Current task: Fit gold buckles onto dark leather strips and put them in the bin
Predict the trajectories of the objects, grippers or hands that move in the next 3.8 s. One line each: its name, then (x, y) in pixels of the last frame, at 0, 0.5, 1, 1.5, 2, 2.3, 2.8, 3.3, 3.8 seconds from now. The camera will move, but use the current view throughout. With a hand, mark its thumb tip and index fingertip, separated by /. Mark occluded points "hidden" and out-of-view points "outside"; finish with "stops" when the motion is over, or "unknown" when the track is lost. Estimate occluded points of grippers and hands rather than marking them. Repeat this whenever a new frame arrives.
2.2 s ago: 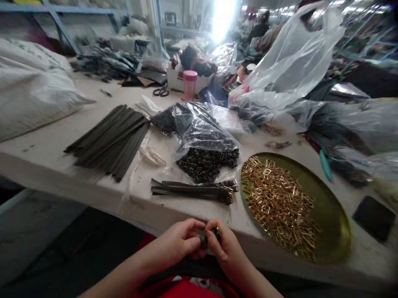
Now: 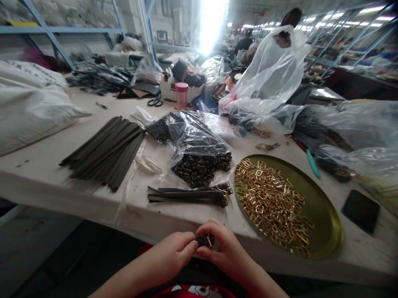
dark leather strip with gold buckle: (202, 242) (201, 247) (189, 200) (182, 206) stops
dark leather strip: hidden hidden hidden (123, 166) (124, 165) (184, 229) (200, 225) (201, 222) (141, 216)
left hand: (198, 243)/(200, 258) (192, 241)/(188, 257) (166, 180)/(165, 183) (128, 163)/(123, 163) (124, 161)/(124, 163) (158, 239)/(159, 240) (197, 234)/(197, 231) (191, 232)/(189, 232) (98, 186)/(90, 200)
right hand: (197, 251)/(196, 240) (203, 247)/(202, 243) (210, 212)/(209, 202) unknown

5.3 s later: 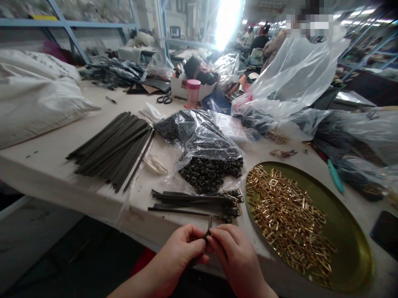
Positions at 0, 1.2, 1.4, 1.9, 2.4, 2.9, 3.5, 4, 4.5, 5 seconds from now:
dark leather strip: (208, 232) (204, 239) (203, 225) (204, 206) (216, 212) (211, 231) (215, 211) (217, 213) (206, 230) (203, 231)
small dark keeper loop: hidden hidden hidden (221, 182) (228, 205) (216, 225) (211, 217) (213, 218) (201, 237) (199, 239)
gold buckle: hidden hidden hidden hidden hidden hidden hidden (250, 188) (219, 233) (214, 232)
left hand: (210, 244)/(208, 241) (207, 252)/(206, 247) (205, 232)/(203, 236) (204, 209)/(199, 218) (214, 218)/(210, 226) (214, 234)/(207, 242) (215, 221)/(213, 230) (215, 221)/(212, 232) (219, 237)/(214, 245) (213, 238)/(213, 240)
right hand: (212, 238)/(209, 237) (217, 262)/(218, 272) (224, 241)/(224, 251) (222, 183)/(222, 182) (226, 210)/(232, 207) (221, 226)/(222, 222) (239, 206)/(237, 200) (254, 189)/(253, 191) (220, 239)/(220, 233) (214, 239)/(212, 222)

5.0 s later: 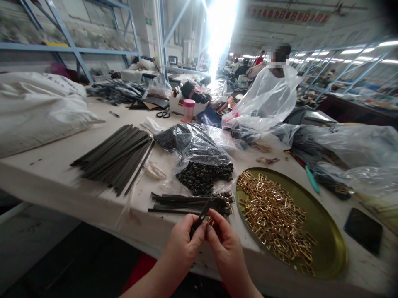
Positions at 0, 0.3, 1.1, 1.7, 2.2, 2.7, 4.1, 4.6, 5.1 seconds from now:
dark leather strip: (199, 220) (197, 218) (197, 217) (198, 217) (200, 218) (198, 208) (209, 226) (200, 233) (201, 232)
gold buckle: (208, 221) (206, 218) (205, 219) (206, 217) (207, 221) (215, 214) (203, 228) (199, 234) (201, 233)
left hand: (208, 223)/(207, 228) (206, 220)/(206, 225) (205, 218)/(204, 227) (206, 221)/(204, 227) (210, 224)/(207, 229) (202, 215)/(201, 227) (208, 226)/(198, 233) (205, 235)/(196, 238) (203, 235)/(198, 239)
right hand: (208, 226)/(207, 214) (208, 225)/(207, 218) (210, 225)/(205, 228) (210, 224)/(205, 224) (212, 228)/(207, 226) (219, 217)/(219, 220) (212, 232)/(209, 228) (209, 243)/(203, 240) (204, 235)/(207, 238)

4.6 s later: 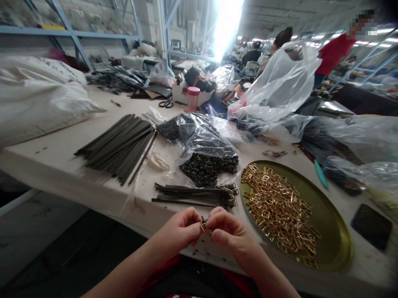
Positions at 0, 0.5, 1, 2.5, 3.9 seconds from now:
dark leather strip: (205, 223) (205, 222) (210, 222) (210, 223) (208, 202)
gold buckle: (203, 225) (205, 224) (207, 223) (212, 222) (210, 202)
left hand: (209, 226)/(200, 229) (207, 226)/(202, 230) (210, 226)/(207, 232) (210, 225)/(216, 223) (207, 201)/(205, 205)
right hand: (214, 234)/(208, 231) (208, 225)/(211, 228) (211, 224)/(214, 220) (212, 215)/(210, 210) (214, 197)/(211, 202)

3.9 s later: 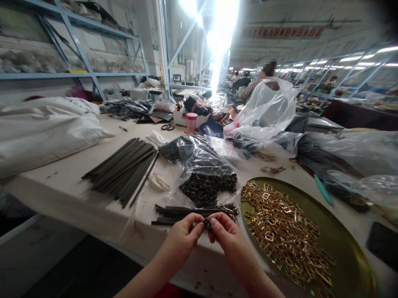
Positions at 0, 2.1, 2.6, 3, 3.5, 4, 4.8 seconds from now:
dark leather strip: (206, 223) hidden hidden (214, 228) (204, 259) stops
gold buckle: (209, 223) hidden hidden (216, 224) (211, 251) (216, 260) (222, 254)

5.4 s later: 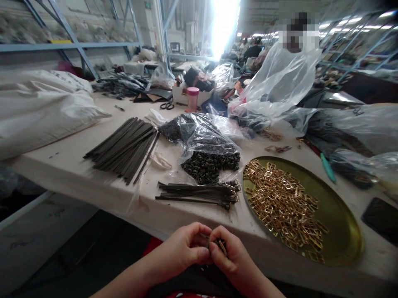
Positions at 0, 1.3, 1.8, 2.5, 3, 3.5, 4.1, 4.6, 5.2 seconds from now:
gold buckle: (221, 246) (233, 184) hidden hidden hidden hidden hidden hidden hidden
dark leather strip: (147, 157) (144, 150) (212, 218) (209, 223) (208, 222) (206, 220) (177, 210) (154, 218) (210, 223)
left hand: (210, 256)/(214, 243) (145, 154)/(145, 157) (173, 233)/(174, 232) (209, 232)/(203, 230) (208, 221)/(206, 222) (207, 224)/(210, 221) (123, 206)/(118, 203) (156, 205)/(163, 210) (209, 227)/(205, 227)

